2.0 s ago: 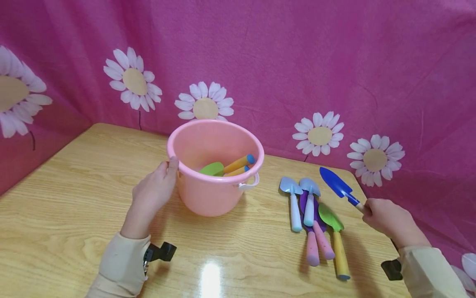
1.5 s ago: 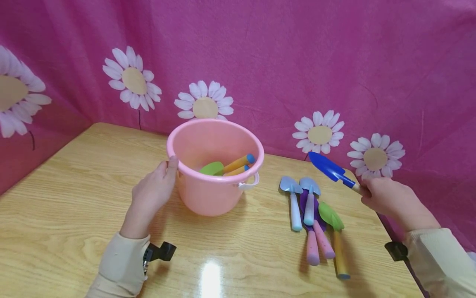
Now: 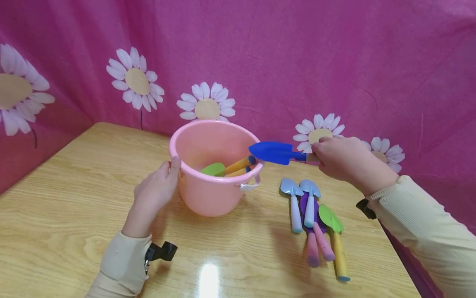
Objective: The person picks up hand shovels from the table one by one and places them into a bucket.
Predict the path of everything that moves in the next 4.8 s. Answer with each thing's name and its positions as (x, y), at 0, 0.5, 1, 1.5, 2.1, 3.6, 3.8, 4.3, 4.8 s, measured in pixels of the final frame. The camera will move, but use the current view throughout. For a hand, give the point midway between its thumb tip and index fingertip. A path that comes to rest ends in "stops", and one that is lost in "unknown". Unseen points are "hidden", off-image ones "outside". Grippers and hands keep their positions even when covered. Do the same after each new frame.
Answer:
dark blue trowel with wooden handle: (293, 156) (273, 154) (262, 156) (229, 173) (236, 172) stops
right hand: (319, 162) (299, 154) (284, 150) (263, 159) (288, 171) (326, 195) (328, 197) (334, 207) (337, 220)

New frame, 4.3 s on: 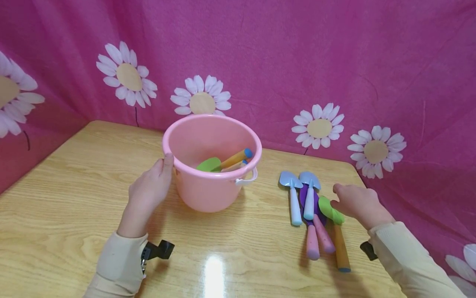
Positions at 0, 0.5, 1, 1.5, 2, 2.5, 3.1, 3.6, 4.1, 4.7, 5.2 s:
green trowel with yellow handle: (338, 229) (338, 229) (338, 229) (338, 228) (342, 224) (346, 220) (341, 199) (329, 184) (324, 175) (326, 172) (317, 158)
right hand: (333, 200) (337, 213) (338, 227) (337, 233) unknown

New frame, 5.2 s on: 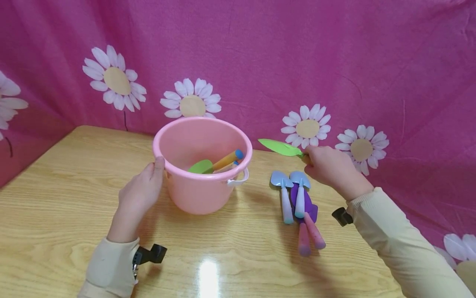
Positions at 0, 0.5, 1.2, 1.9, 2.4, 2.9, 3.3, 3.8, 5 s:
green trowel with yellow handle: (305, 157) (285, 144) (261, 148) (252, 151) (230, 153) (209, 160) stops
right hand: (309, 165) (292, 152) (269, 149) (256, 150) (248, 150) (262, 155) (273, 158) (287, 163) (301, 181)

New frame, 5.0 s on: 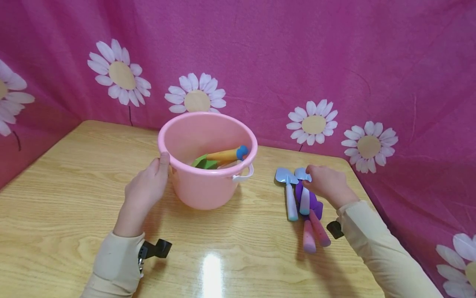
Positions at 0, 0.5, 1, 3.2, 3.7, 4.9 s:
light blue trowel: (305, 189) (305, 189) (306, 187) hidden (312, 158) (307, 152)
right hand: (306, 178) (309, 186) (305, 191) unknown

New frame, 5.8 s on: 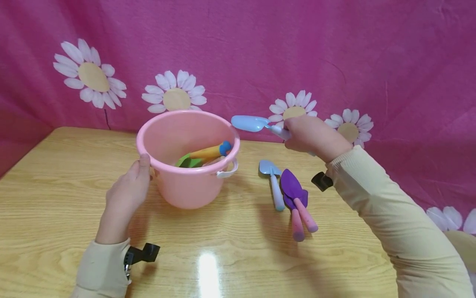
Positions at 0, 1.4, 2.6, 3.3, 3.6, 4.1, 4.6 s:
light blue trowel: (271, 128) (220, 144) (211, 159) stops
right hand: (291, 141) (239, 146) (226, 149) (255, 142) (265, 148) (282, 161) (296, 175)

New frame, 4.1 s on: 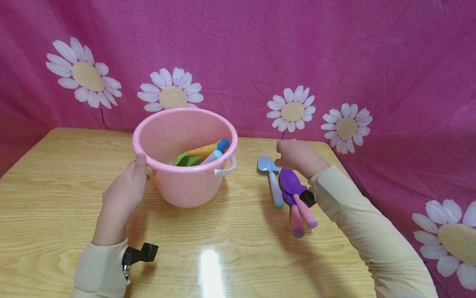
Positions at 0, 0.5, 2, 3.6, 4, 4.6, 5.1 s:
pointed purple trowel with pink handle: (296, 196) (296, 196) (297, 196) (305, 188) (303, 178) (298, 161) (288, 148)
right hand: (280, 159) (294, 173) (301, 206) (316, 202) (316, 190) (313, 174) (306, 161)

